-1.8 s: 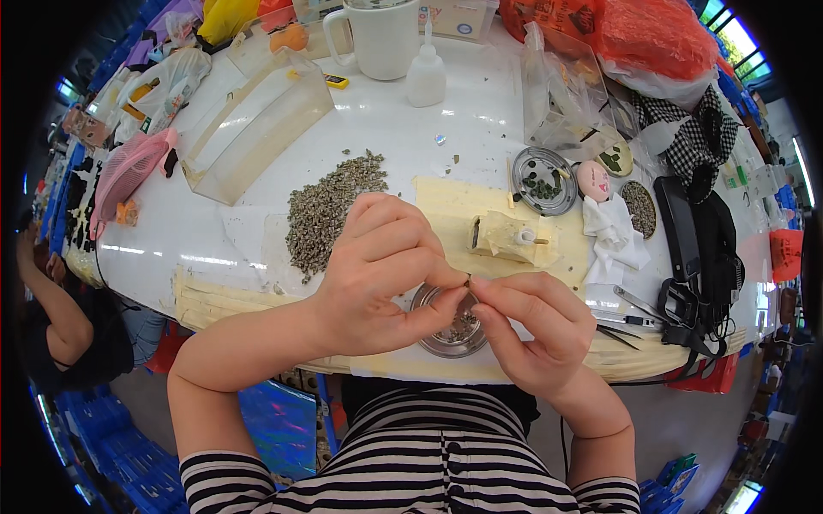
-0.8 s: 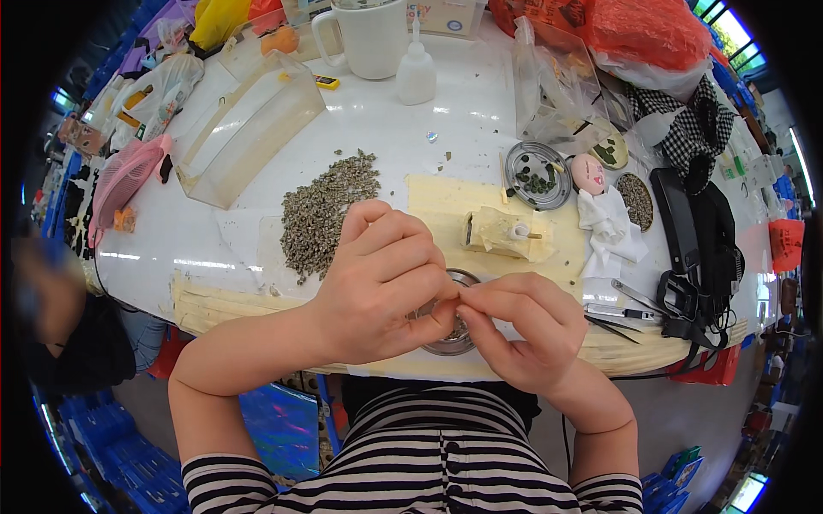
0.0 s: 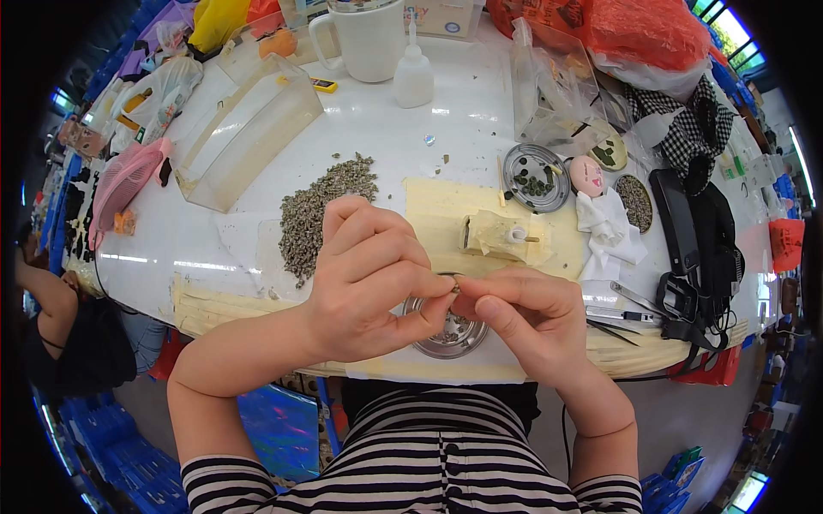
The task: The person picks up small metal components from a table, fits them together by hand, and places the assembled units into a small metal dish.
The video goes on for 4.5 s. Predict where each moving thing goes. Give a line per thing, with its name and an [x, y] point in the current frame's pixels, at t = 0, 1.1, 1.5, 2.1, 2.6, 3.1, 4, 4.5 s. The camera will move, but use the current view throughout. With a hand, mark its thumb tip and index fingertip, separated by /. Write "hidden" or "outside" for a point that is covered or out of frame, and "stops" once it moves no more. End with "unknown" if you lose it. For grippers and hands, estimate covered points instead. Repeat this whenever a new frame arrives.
left hand: [430, 288]/[438, 285] [430, 290]/[431, 284] [430, 289]/[432, 285] [440, 303]/[445, 297] [430, 289]/[431, 281] [439, 293]/[440, 286] [429, 288]/[433, 282] [429, 299]/[427, 293]
right hand: [474, 307]/[459, 280] [466, 302]/[461, 281] [477, 304]/[456, 280] [466, 312]/[468, 300] [463, 303]/[459, 283] stops

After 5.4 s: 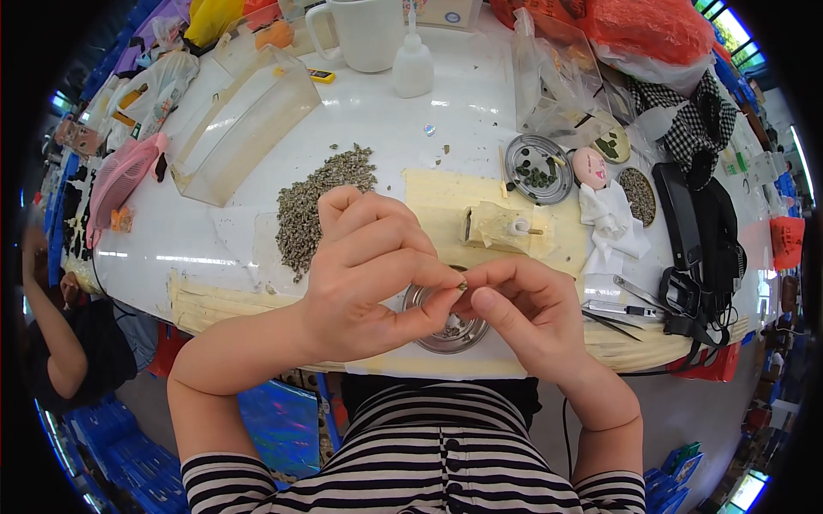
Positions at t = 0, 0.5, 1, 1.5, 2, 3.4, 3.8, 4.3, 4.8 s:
left hand: [430, 284]/[443, 281] [431, 290]/[442, 283] [433, 287]/[445, 278] [442, 294]/[458, 277] [442, 295]/[450, 282] [444, 293]/[454, 280] [439, 294]/[448, 282] stops
right hand: [476, 298]/[459, 278] [470, 297]/[474, 281] [471, 294]/[474, 279] [474, 293]/[479, 287] stops

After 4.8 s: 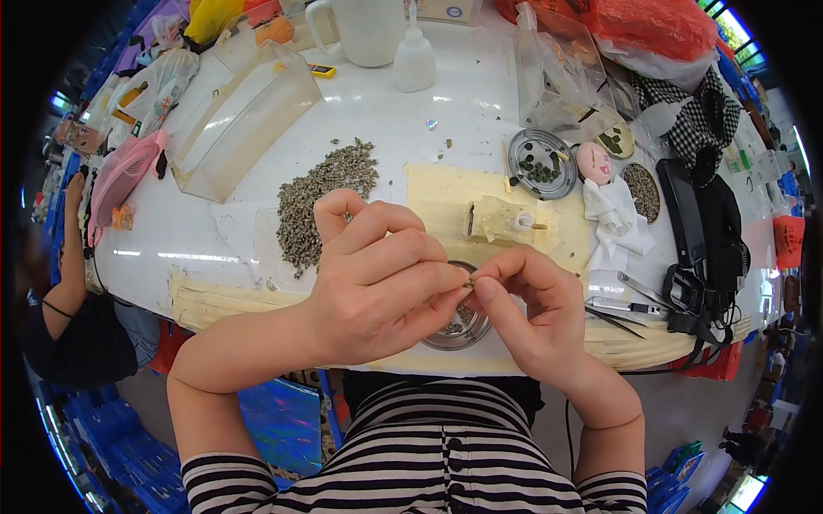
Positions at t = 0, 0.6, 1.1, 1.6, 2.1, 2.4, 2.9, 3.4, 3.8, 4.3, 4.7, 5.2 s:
small metal component: [469, 283] [451, 270] [454, 267] [460, 271] [454, 270] [455, 273] [460, 278] [468, 268] [467, 267] [470, 262] [461, 253] [496, 253]
left hand: [438, 288]/[450, 279] [431, 276]/[431, 270] [432, 274]/[433, 268] [433, 278]/[438, 271] [432, 278]/[433, 272] [432, 280]/[433, 274] [434, 281]/[443, 278] [452, 285]/[454, 270] [444, 282]/[452, 276] [455, 272]/[464, 270] [450, 262]/[459, 262] [485, 259]/[483, 264]
right hand: [474, 288]/[476, 283] [465, 293]/[459, 267] [475, 294]/[464, 269] [478, 290]/[465, 271] [468, 290]/[463, 271] [467, 286]/[470, 276] [468, 286]/[473, 276] [477, 276]/[477, 256] [475, 276]/[476, 258] [483, 273]/[480, 254] [476, 272]/[474, 251] [507, 274]/[508, 251]

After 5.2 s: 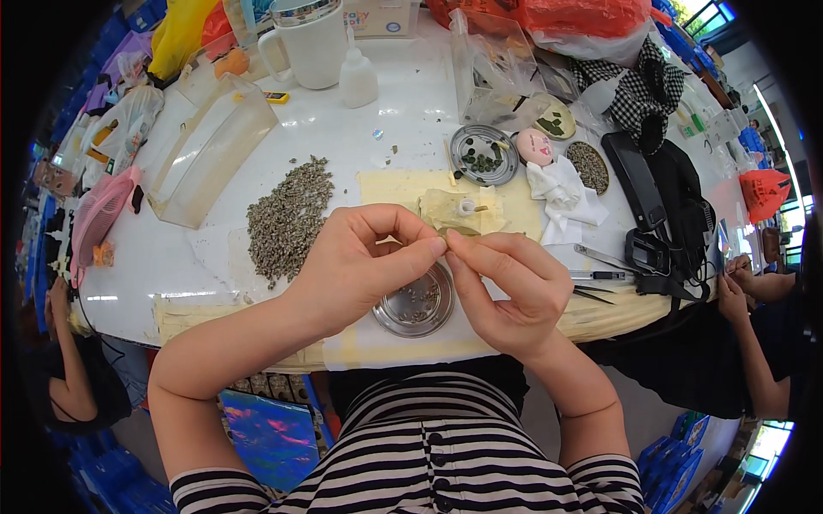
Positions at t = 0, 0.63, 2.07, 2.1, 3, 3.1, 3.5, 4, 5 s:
thin glue applicator needle: [480, 208] [482, 208] [484, 239] [483, 239] [487, 206] [510, 219] [492, 242] [481, 244] [484, 244]
right hand: [459, 257]/[452, 233] [490, 218]/[500, 198] [495, 236]/[490, 230] [495, 236]/[490, 230] [501, 207]/[511, 203] [516, 216]/[523, 211] [502, 240]/[503, 235] [494, 243]/[496, 238] [488, 242]/[495, 238]

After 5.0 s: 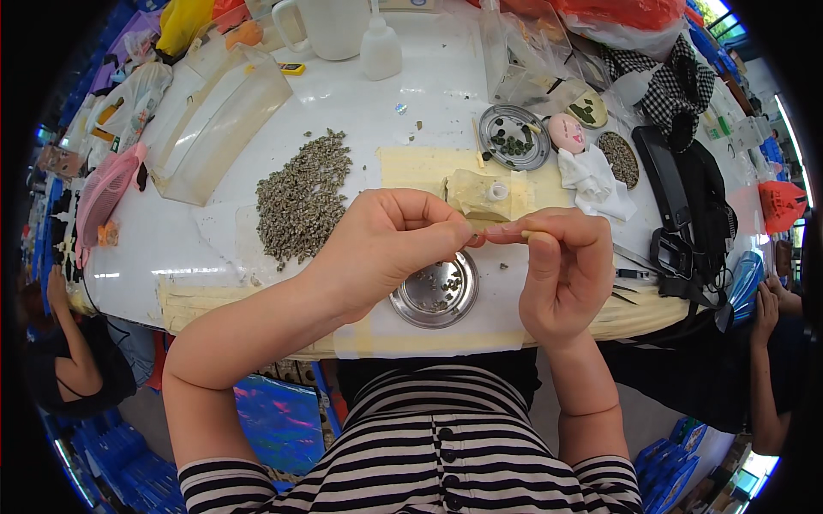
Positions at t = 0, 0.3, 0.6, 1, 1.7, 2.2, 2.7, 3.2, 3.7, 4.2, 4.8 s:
small metal component: [475, 233] [474, 234] [470, 233] [468, 232] [468, 230] [475, 232] [475, 236] [479, 246] stops
thin glue applicator needle: [517, 234] [534, 224] [514, 189] stops
left hand: [467, 228]/[470, 239] [466, 227]/[467, 238] [460, 225]/[463, 235] [457, 246]/[462, 236] [457, 245]/[461, 232] [461, 246]/[475, 230] [459, 254]/[469, 236] [466, 251]/[471, 249] [466, 260]/[473, 256] stops
right hand: [521, 232]/[529, 228] [531, 222]/[539, 218] [522, 190]/[536, 180] [491, 250]/[498, 231] [483, 248]/[492, 240] [487, 243]/[501, 236] [488, 246]/[501, 237] [490, 255]/[496, 242] [492, 255]/[500, 238] [489, 265]/[496, 248] [491, 262]/[496, 249]

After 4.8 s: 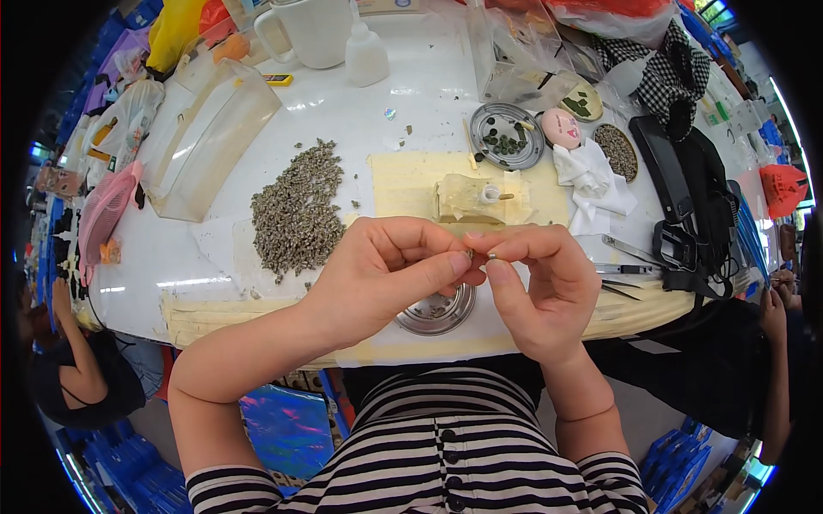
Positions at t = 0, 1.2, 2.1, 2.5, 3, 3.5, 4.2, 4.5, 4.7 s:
small metal component: [469, 254] [466, 255] [469, 248] [458, 233] [458, 236] [461, 245] [460, 244] stops
tiny metal fitting: [491, 256] [479, 267] [477, 246] [478, 261] [482, 260] [477, 245] [465, 245] stops
left hand: [460, 260]/[471, 264] [454, 260]/[466, 261] [456, 264]/[464, 256] [449, 248]/[461, 242] [445, 247]/[459, 240] [444, 261]/[454, 250] [440, 261]/[447, 254] [449, 257]/[448, 250] [446, 256]/[446, 247]
right hand: [485, 267]/[491, 254] [476, 276]/[487, 264] [477, 255]/[483, 242] [477, 263]/[487, 253] [477, 263]/[485, 255] [480, 256]/[491, 250] [473, 254]/[479, 246] stops

